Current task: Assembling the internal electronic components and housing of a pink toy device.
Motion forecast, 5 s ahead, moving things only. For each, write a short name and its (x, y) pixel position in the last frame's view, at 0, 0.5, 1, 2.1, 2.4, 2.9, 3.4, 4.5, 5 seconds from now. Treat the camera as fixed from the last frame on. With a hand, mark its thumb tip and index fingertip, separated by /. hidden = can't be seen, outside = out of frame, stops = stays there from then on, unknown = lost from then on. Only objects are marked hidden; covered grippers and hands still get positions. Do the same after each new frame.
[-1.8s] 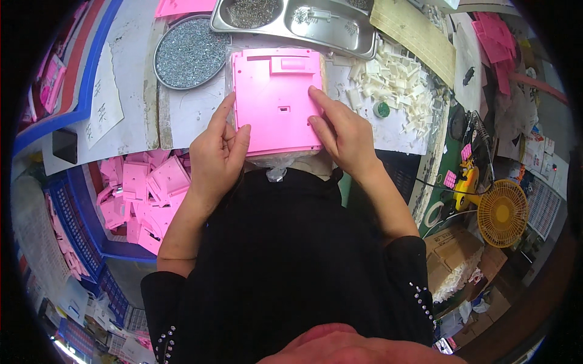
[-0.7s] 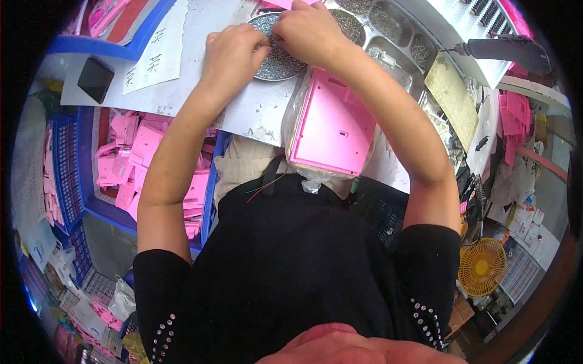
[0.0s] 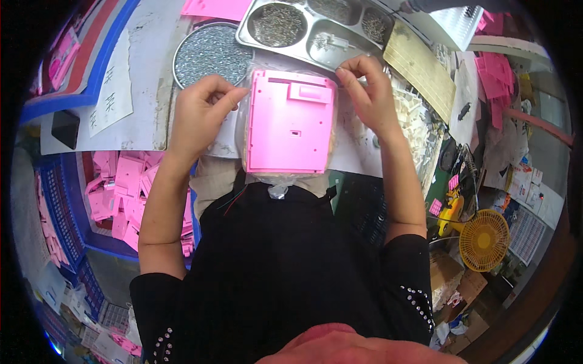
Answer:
left hand: (237, 91)/(232, 95) (260, 88)/(247, 90) (293, 126)/(286, 116) (314, 74)/(310, 71) (317, 71)/(315, 67) (300, 66)/(299, 61) (197, 74)/(193, 70) (261, 127)/(259, 123) (262, 135)/(260, 131)
right hand: (337, 71)/(340, 70) (341, 84)/(342, 83) (335, 116)/(339, 112) (344, 123)/(345, 114) (330, 130)/(328, 118) (331, 131)/(326, 119) (378, 96)/(379, 84) (314, 144)/(318, 137) (335, 141)/(339, 129)

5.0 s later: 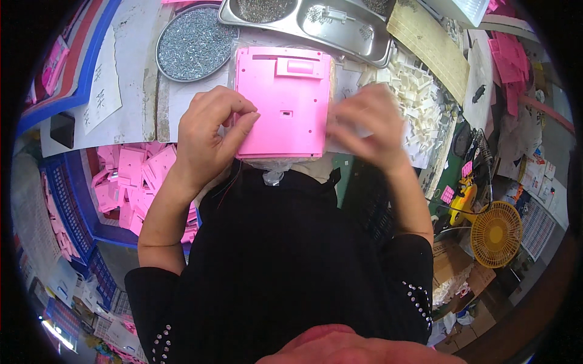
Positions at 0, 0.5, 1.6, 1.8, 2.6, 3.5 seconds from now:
gray electric screwdriver: hidden hidden (446, 101) (465, 115) (476, 144) (452, 122)
left hand: (251, 116)/(249, 112) (262, 117)/(251, 119) (286, 113)/(288, 102) (307, 110)/(311, 101) (308, 111)/(318, 98) (297, 104)/(282, 105)

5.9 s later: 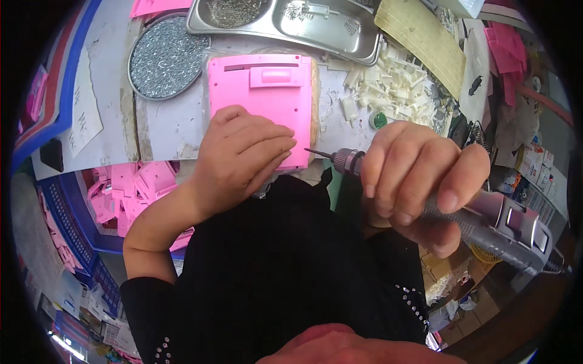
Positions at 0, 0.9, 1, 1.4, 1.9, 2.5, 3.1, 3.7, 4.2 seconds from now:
gray electric screwdriver: (455, 207) (441, 222) (435, 231) (415, 233) (412, 225) (408, 162) (426, 52) (424, 130) (420, 128)
left hand: (279, 153)/(286, 144) (152, 52)/(149, 51) (152, 47)/(147, 49) (243, 120)/(242, 113) (268, 134)/(274, 125) (267, 137)/(275, 127) stops
right hand: (440, 253)/(450, 201) (406, 241)/(411, 184) (391, 246)/(400, 198) (351, 234)/(363, 198) (326, 208)/(347, 199) (311, 146)/(339, 132) (336, 40)/(349, 38) (335, 133)/(352, 107) (317, 150)/(339, 101)

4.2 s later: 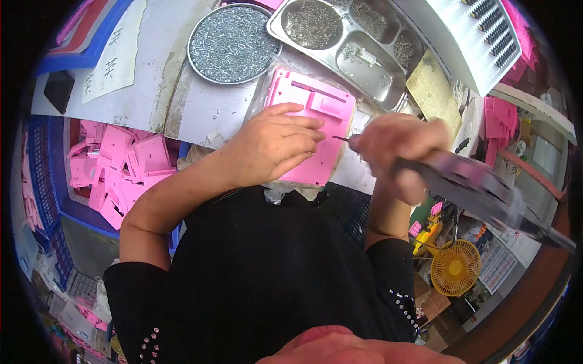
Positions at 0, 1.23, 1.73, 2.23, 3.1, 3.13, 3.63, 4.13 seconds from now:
gray electric screwdriver: (446, 179) (425, 83) (391, 57) (395, 86) (383, 184) (379, 188) (345, 206) (361, 247)
left hand: (305, 152)/(310, 147) (264, 125)/(252, 121) (281, 152)/(279, 145) (279, 145)/(281, 138) (238, 47)/(228, 42) (238, 51)/(230, 46) (242, 51)/(236, 45) (259, 166)/(256, 159)
right hand: (390, 177)/(403, 151) (377, 64)/(388, 45) (303, 50)/(326, 49) (317, 90)/(330, 69) (311, 188)/(331, 146) (307, 189)/(327, 148) (249, 180)/(270, 164) (321, 268)/(334, 205)

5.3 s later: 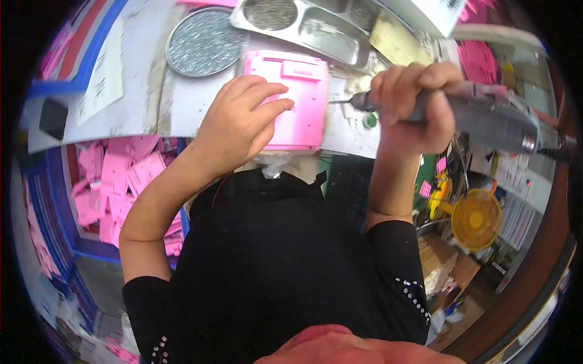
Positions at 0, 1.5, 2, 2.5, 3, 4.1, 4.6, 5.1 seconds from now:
closed pink toy housing: (284, 100) (283, 104) (220, 81) hidden hidden hidden hidden hidden
gray electric screwdriver: (455, 112) (421, 131) (473, 133) (454, 76) (466, 62) (423, 20) stops
open pink toy housing with circuit board: hidden hidden hidden hidden hidden (284, 38) (304, 118) (278, 105)
left hand: (268, 122)/(284, 103) (280, 117)/(296, 100) (185, 90)/(164, 77) (92, 173)/(79, 179) unknown
right hand: (433, 103)/(414, 79) (357, 115)/(363, 108) (464, 123)/(460, 103) (422, 68)/(418, 48) (425, 57)/(436, 38) (324, 62)/(288, 58) (353, 102)/(315, 112) (334, 107)/(339, 82)

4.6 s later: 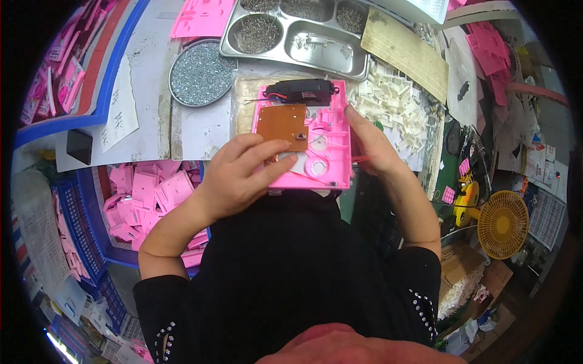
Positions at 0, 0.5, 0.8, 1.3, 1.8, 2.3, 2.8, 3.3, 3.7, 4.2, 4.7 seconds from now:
open pink toy housing with circuit board: (301, 134) (277, 123) stops
small round black speaker: hidden hidden hidden hidden hidden hidden hidden hidden (305, 139) (291, 148) (293, 148)
left hand: (267, 177)/(291, 160) (262, 173)/(270, 147) (282, 179)/(287, 150) (280, 178)/(292, 166) (241, 168)/(234, 168) (244, 182)/(240, 170) (247, 174)/(246, 165) stops
right hand: (346, 112)/(315, 126) (333, 118)/(334, 92) (336, 164)/(347, 158) (294, 159)/(295, 151) (271, 173)/(262, 155) (258, 182)/(256, 168) outside outside (314, 142)/(313, 131) (300, 154)/(300, 144) (349, 130)/(355, 122)

